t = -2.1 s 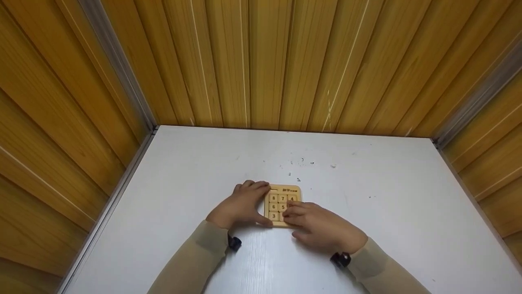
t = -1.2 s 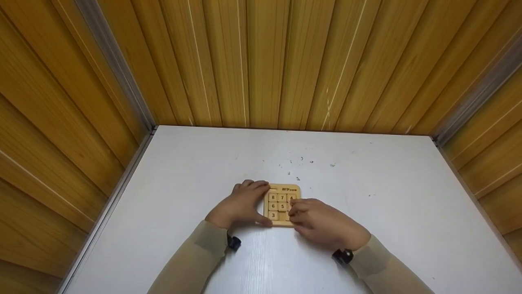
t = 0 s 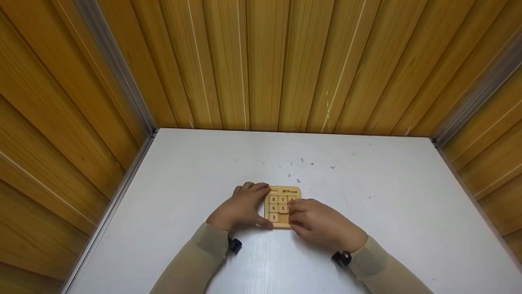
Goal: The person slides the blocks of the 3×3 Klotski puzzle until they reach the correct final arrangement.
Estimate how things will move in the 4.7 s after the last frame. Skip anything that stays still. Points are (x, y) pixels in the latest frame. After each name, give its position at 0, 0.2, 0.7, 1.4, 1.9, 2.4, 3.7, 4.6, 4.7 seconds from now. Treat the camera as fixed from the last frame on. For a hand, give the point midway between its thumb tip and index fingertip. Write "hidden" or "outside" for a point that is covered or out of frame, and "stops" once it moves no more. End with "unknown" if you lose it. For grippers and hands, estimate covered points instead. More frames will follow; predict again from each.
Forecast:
right hand: (293, 227) (284, 227) (279, 230) (281, 231) (283, 230) (287, 230) (291, 229) (283, 220) (283, 220)

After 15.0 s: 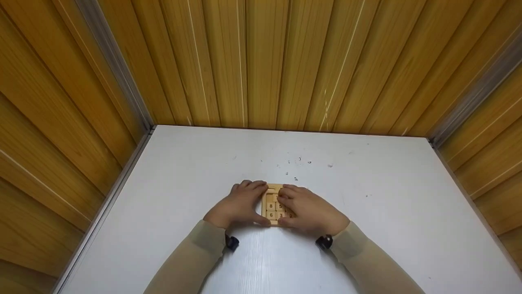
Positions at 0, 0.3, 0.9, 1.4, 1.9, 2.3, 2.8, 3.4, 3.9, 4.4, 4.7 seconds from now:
right hand: (282, 212) (280, 213) (279, 215) (278, 216) (277, 216) (281, 211) (292, 210) (296, 214) (294, 213) stops

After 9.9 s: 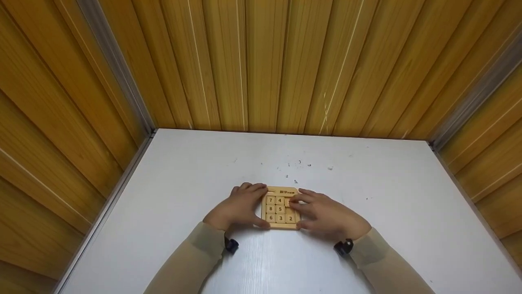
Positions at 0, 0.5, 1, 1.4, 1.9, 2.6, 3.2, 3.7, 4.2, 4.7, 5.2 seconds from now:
right hand: (297, 217) (297, 217) (297, 216) (299, 222) (300, 226) (299, 228) (299, 226) (297, 225) (297, 223) (296, 220) (297, 218)

